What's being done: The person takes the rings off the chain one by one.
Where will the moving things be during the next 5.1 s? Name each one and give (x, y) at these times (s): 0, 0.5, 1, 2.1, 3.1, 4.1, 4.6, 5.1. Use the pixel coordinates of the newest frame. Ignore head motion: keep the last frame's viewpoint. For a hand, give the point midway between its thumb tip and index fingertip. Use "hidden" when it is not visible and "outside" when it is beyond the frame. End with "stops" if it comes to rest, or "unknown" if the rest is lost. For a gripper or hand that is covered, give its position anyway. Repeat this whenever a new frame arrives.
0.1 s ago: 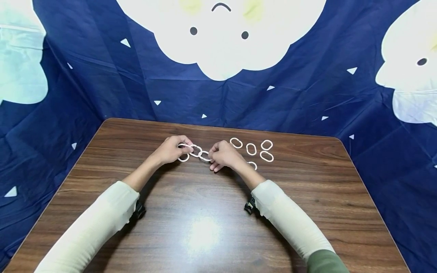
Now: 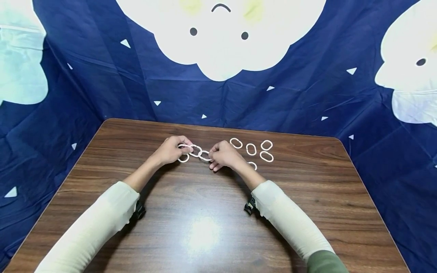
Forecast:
white oval plastic ring: (206, 156) (206, 153) (205, 150) (201, 146) (201, 146) (201, 146) (201, 142) (207, 145)
right hand: (203, 157) (203, 154) (202, 150) (197, 146) (196, 148) (196, 147) (194, 145) (204, 147)

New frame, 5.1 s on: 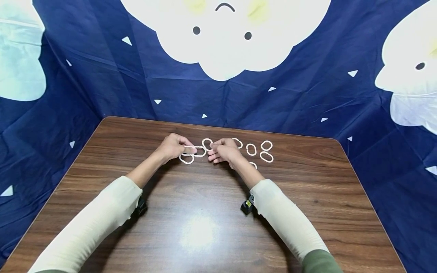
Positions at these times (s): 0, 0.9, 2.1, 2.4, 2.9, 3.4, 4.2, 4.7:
white oval plastic ring: (208, 145) (212, 159) (220, 161) stops
left hand: (189, 150) (187, 148) (174, 146) (175, 147) (174, 149) stops
right hand: (204, 146) (209, 160) (218, 162) (218, 160) (211, 156) (202, 153) (193, 157) (196, 154)

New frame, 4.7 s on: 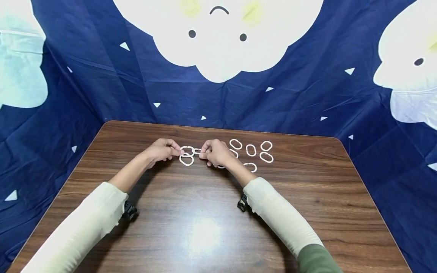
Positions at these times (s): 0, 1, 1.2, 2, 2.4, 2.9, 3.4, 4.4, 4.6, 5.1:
white oval plastic ring: (187, 152) (190, 153) (191, 153) (192, 152) (192, 152) (191, 157) (193, 160) (197, 161) stops
left hand: (176, 153) (180, 152) (182, 152) (183, 153) (184, 153) (184, 156) stops
right hand: (195, 156) (196, 148) (195, 147) (194, 144) (194, 144) (200, 146) (198, 149) (203, 152) (202, 152) (199, 156)

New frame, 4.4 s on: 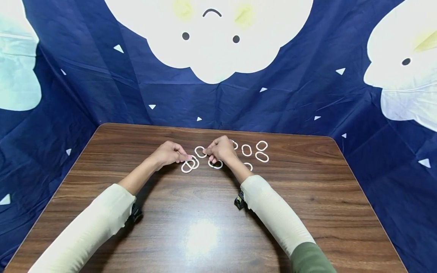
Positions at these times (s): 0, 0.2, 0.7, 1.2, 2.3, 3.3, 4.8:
white oval plastic ring: (188, 166) (187, 166) (188, 166) (188, 166) (184, 163) (183, 160) (183, 155)
left hand: (183, 159) (183, 159) (182, 159) (182, 159) (177, 162) (175, 158) (176, 153)
right hand: (199, 153) (198, 153) (195, 157) (192, 166) (191, 166) (190, 162) (181, 159)

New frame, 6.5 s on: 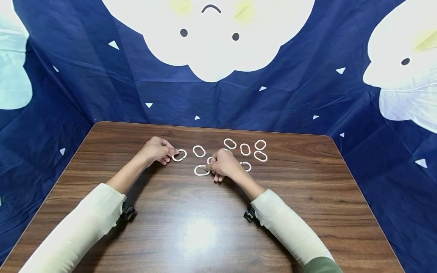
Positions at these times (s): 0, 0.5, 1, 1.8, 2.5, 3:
left hand: (170, 154) (171, 154) (172, 154) (172, 154) (169, 151) (165, 145)
right hand: (201, 170) (201, 170) (200, 171) (206, 171) (220, 169) (231, 166)

